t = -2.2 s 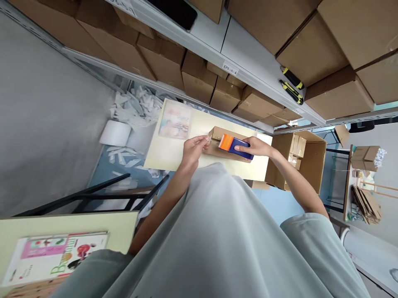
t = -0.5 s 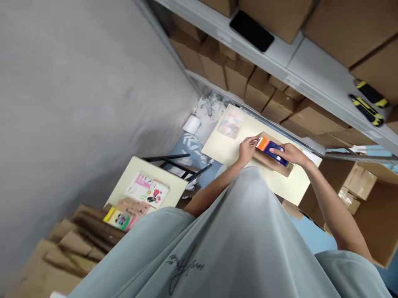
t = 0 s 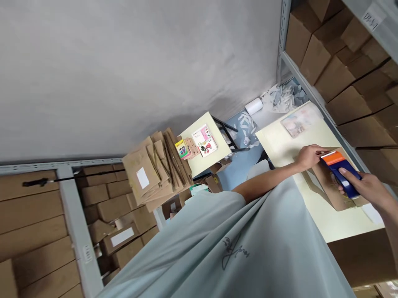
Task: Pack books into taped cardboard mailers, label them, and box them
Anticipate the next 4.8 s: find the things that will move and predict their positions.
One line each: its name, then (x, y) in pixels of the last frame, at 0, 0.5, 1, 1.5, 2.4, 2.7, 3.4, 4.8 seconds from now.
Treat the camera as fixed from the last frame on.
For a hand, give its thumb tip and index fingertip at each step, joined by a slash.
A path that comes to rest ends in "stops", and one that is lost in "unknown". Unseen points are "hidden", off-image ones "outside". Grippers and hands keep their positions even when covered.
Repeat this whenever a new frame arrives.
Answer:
orange and blue tape dispenser: (342, 172) (340, 172) (367, 218) (368, 231) (369, 241) (351, 221) outside outside
left hand: (323, 156)/(333, 153) (323, 153)/(329, 152) (331, 155)/(326, 151) (333, 155)/(327, 152) (326, 154)/(325, 152) (326, 155)/(325, 153) outside (326, 163)/(328, 152)
right hand: (338, 170)/(342, 182) (340, 170)/(341, 182) (371, 219)/(373, 226) (369, 235)/(369, 239) (369, 238)/(373, 254) (347, 218)/(348, 224) outside (353, 209)/(361, 209)

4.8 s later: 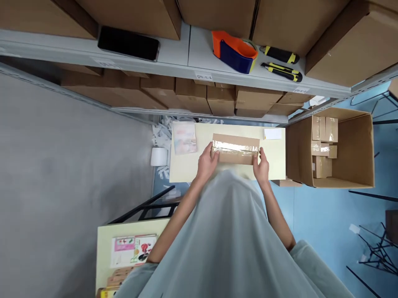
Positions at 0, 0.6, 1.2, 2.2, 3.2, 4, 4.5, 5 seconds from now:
small cardboard mailer box: (235, 150) (235, 146) (246, 140) (231, 147) (234, 147) (231, 145) (219, 143) (219, 143)
left hand: (217, 151)/(212, 142) (224, 141)/(214, 137) (221, 144)/(221, 136) (209, 136)/(212, 138) (212, 153)/(210, 149) (190, 152)/(191, 149) (172, 152)/(171, 150) (175, 151)/(175, 151)
right hand: (256, 155)/(261, 147) (252, 147)/(256, 145) (273, 147)/(270, 141) unknown

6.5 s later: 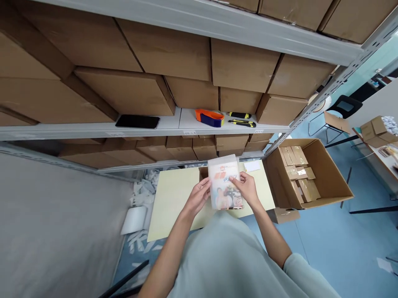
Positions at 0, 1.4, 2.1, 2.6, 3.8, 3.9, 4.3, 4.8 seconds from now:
small cardboard mailer box: (204, 174) (204, 174) (204, 174) (204, 174) (204, 174) (204, 174) (218, 179) (219, 180)
book in translucent sleeve: (225, 183) (210, 174) (209, 173) (211, 171) (214, 176) stops
left hand: (213, 182)/(216, 177) (211, 179)/(213, 173) (209, 174)/(212, 171) (204, 174)/(210, 172) (205, 185)/(208, 175) (206, 188)/(204, 176) (212, 195)/(208, 182) (206, 183)/(207, 170)
right hand: (229, 178)/(233, 179) (226, 177)/(226, 174) (226, 171)/(223, 172) (224, 175)/(221, 175) (233, 178)/(231, 176) (237, 178)/(238, 174) (230, 193)/(231, 181) (232, 179)/(233, 165)

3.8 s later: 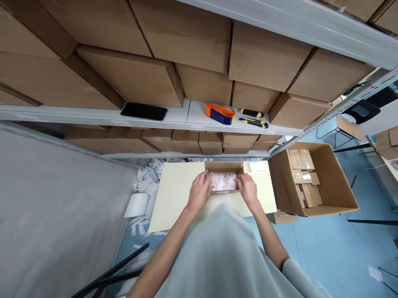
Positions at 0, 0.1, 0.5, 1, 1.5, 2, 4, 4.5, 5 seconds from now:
orange and blue tape dispenser: (220, 114) (220, 114) (220, 114) (220, 114) (220, 114) (220, 114) hidden hidden (222, 190)
left hand: (210, 185)/(213, 174) (210, 188)/(209, 175) (216, 195)/(213, 180) (210, 182)/(213, 168) (208, 181)/(209, 180) (206, 180)/(209, 177) unknown
right hand: (239, 180)/(237, 177) (243, 181)/(244, 175) (235, 194)/(236, 182) (237, 180)/(239, 166) (238, 180)/(238, 177) (237, 179)/(237, 177) unknown

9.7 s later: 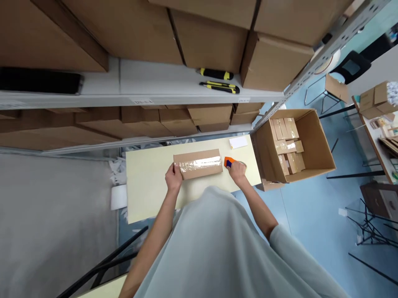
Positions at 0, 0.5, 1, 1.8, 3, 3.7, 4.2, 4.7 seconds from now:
small cardboard mailer box: (198, 164) (198, 164) (198, 164) (196, 164) (199, 161) (208, 161) (207, 168) (206, 172)
orange and blue tape dispenser: (232, 164) (209, 128) (158, 76) (167, 83) stops
right hand: (226, 168)/(229, 170) (205, 138)/(209, 132) (164, 89)/(163, 80) (214, 156)/(221, 147) (220, 156)/(218, 152) (227, 170)/(226, 164) (227, 175)/(229, 169) (232, 168)/(238, 161)

